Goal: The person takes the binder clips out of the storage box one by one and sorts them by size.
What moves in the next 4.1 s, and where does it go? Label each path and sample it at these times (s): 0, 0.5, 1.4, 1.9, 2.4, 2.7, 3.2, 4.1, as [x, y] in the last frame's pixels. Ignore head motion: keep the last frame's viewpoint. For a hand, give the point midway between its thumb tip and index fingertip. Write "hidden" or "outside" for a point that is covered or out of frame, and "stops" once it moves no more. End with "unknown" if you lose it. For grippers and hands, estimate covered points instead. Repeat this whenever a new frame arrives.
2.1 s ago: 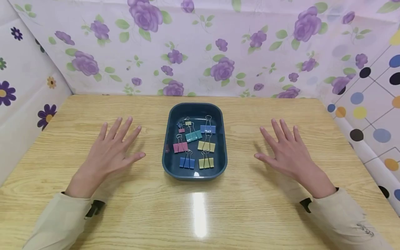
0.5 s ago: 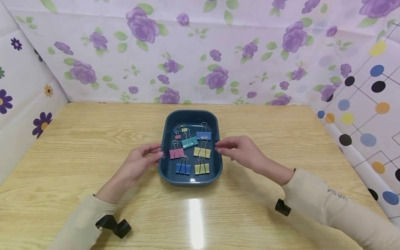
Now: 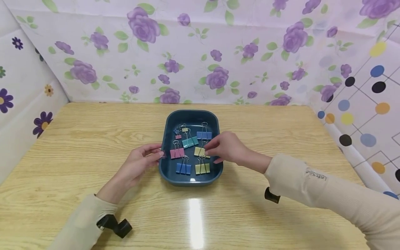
medium yellow binder clip: [202, 169] [202, 169] [201, 170] [200, 166] [214, 149] [217, 143] [225, 137] [230, 141]
right hand: [203, 152] [197, 156] [195, 159] [195, 151] [209, 135] [214, 128] [221, 122] [226, 128]

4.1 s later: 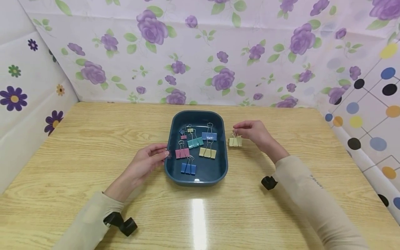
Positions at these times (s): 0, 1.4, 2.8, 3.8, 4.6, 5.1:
right hand: [231, 129] [239, 127] [206, 138] [187, 154] [186, 155] [188, 151]

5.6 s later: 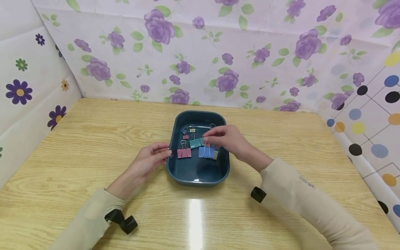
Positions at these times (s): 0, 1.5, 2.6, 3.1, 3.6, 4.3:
medium blue binder clip: [207, 153] [255, 141] [260, 145] stops
right hand: [202, 138] [248, 129] [255, 133] [255, 134] [255, 135] [257, 128]

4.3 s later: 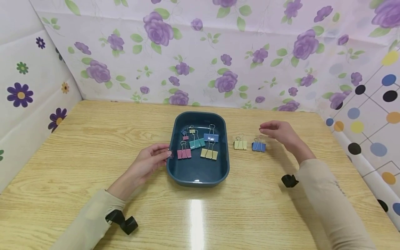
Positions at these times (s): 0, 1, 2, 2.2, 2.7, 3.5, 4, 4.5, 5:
medium pink binder clip: [184, 153] [184, 153] [184, 153] [184, 153] [184, 157] [186, 150] [202, 137] [224, 130] [248, 131]
right hand: [256, 128] [213, 123] [182, 136] [181, 139] [179, 144] [182, 137] [199, 123] [222, 117] [245, 119]

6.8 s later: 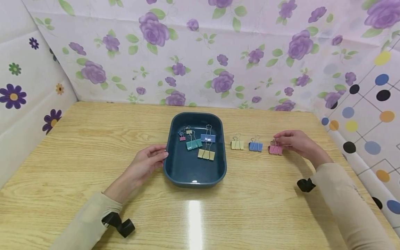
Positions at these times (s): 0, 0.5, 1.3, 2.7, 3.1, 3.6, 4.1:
large yellow binder clip: [206, 154] [206, 154] [206, 154] [206, 154] [206, 154] [205, 156] [199, 162]
right hand: [271, 137] [271, 136] [275, 127] [211, 135] [206, 138] [201, 142] [195, 148]

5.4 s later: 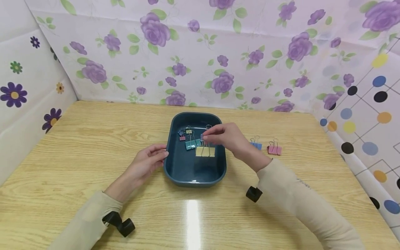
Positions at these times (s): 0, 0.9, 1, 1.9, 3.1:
large yellow binder clip: [205, 151] [233, 147] [234, 149] [239, 165] [238, 164]
right hand: [202, 137] [230, 134] [232, 134] [235, 151] [234, 149]

